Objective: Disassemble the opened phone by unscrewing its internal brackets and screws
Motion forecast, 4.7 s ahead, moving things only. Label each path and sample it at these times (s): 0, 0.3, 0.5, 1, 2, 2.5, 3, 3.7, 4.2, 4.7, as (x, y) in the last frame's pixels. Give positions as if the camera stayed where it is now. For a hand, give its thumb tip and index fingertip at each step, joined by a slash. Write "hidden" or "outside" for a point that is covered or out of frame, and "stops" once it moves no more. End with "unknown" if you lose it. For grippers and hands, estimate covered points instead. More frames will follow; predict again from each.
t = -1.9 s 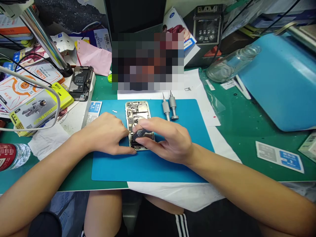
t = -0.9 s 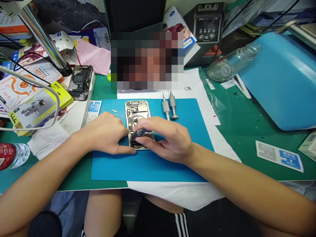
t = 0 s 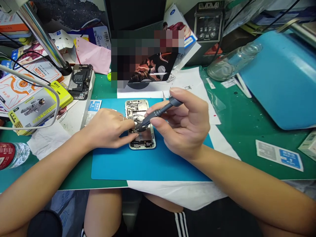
left hand: (137, 133)/(126, 130) (136, 131)/(125, 132) (136, 131)/(125, 134) (138, 131)/(126, 133) (138, 130)/(129, 130) (138, 131)/(130, 130) (137, 130)/(131, 129) (138, 129)/(130, 129) (139, 129)/(129, 130) (137, 121)/(123, 130)

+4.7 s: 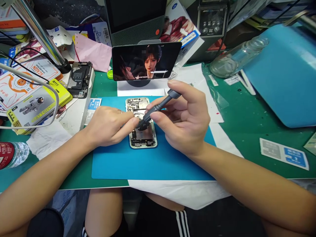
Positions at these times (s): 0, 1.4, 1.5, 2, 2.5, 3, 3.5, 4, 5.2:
dark gray precision screwdriver: (157, 108) (142, 132) (141, 132) (140, 132) (138, 134) (136, 133) hidden hidden hidden
left hand: (138, 120)/(124, 129) (136, 150)/(118, 136) (136, 149)/(119, 136) (136, 149)/(119, 136) (137, 149)/(117, 138) stops
right hand: (151, 119)/(167, 86) (139, 139)/(137, 125) (138, 139)/(136, 126) (138, 139)/(135, 124) (138, 143)/(132, 128) (142, 138)/(129, 130) (142, 141)/(128, 131) (139, 142)/(129, 133) (140, 142)/(130, 138)

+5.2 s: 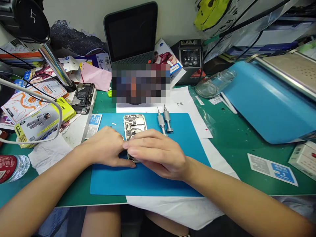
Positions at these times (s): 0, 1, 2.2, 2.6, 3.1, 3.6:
dark gray precision screwdriver: hidden hidden (151, 131) (151, 132) (167, 111) (164, 109)
left hand: (134, 163)/(117, 152) (136, 163)/(116, 154) (124, 143)/(118, 147) (113, 119)/(116, 125) (120, 117)/(122, 120) (128, 125)/(125, 131)
right hand: (137, 157)/(128, 154) (137, 157)/(128, 155) (153, 132)/(156, 117) (152, 131)/(155, 114) (170, 113)/(174, 93) (167, 108)/(167, 93)

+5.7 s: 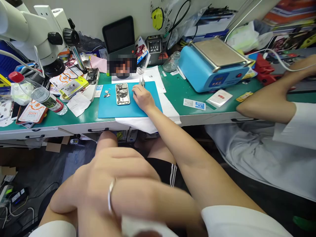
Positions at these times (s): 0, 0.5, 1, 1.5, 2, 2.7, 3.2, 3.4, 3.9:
left hand: (135, 182)/(161, 174) (117, 108)/(116, 100) (120, 111)/(117, 104) (119, 111)/(117, 108) (121, 111)/(120, 104) (120, 110)/(118, 103) (118, 112)/(119, 103) (119, 111)/(119, 103) (119, 108)/(120, 103)
right hand: (135, 93)/(129, 91) (135, 92)/(133, 88) (133, 93)/(131, 88) (131, 95)/(130, 90) (130, 95)/(128, 91) (142, 91)/(134, 89) (137, 94)/(131, 92) stops

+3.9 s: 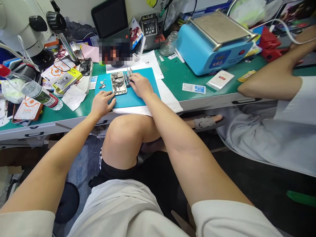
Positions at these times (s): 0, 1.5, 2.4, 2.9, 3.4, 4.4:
silver precision screwdriver: hidden (132, 67) (152, 68) (151, 66) hidden hidden
left hand: (115, 99)/(115, 95) (121, 98)/(115, 98) (122, 106)/(122, 108) stops
right hand: (130, 83)/(126, 80) (137, 71)/(137, 70) (155, 65)/(158, 65) (146, 67)/(165, 51) (138, 79)/(140, 75) (134, 79)/(134, 81)

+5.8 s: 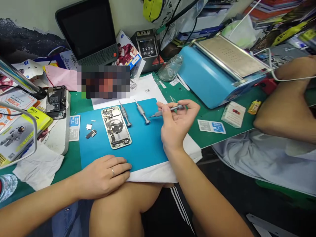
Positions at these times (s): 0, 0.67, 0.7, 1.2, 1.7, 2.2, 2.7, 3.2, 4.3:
silver precision screwdriver: (170, 110) (171, 110) (171, 109) (159, 121) (140, 141) (138, 140) (123, 135) (117, 141) (112, 145)
left hand: (124, 177)/(130, 174) (123, 178)/(128, 173) (123, 178)/(128, 173) (121, 170)/(118, 166) (122, 171)/(122, 154) (121, 169)/(121, 151) stops
right hand: (164, 106)/(178, 103) (163, 109)/(179, 97) (163, 109)/(176, 98) (152, 120)/(163, 108) (133, 141)/(137, 130) (136, 141)/(142, 124) (122, 139)/(129, 125) (119, 144)/(121, 134) (117, 147)/(117, 137)

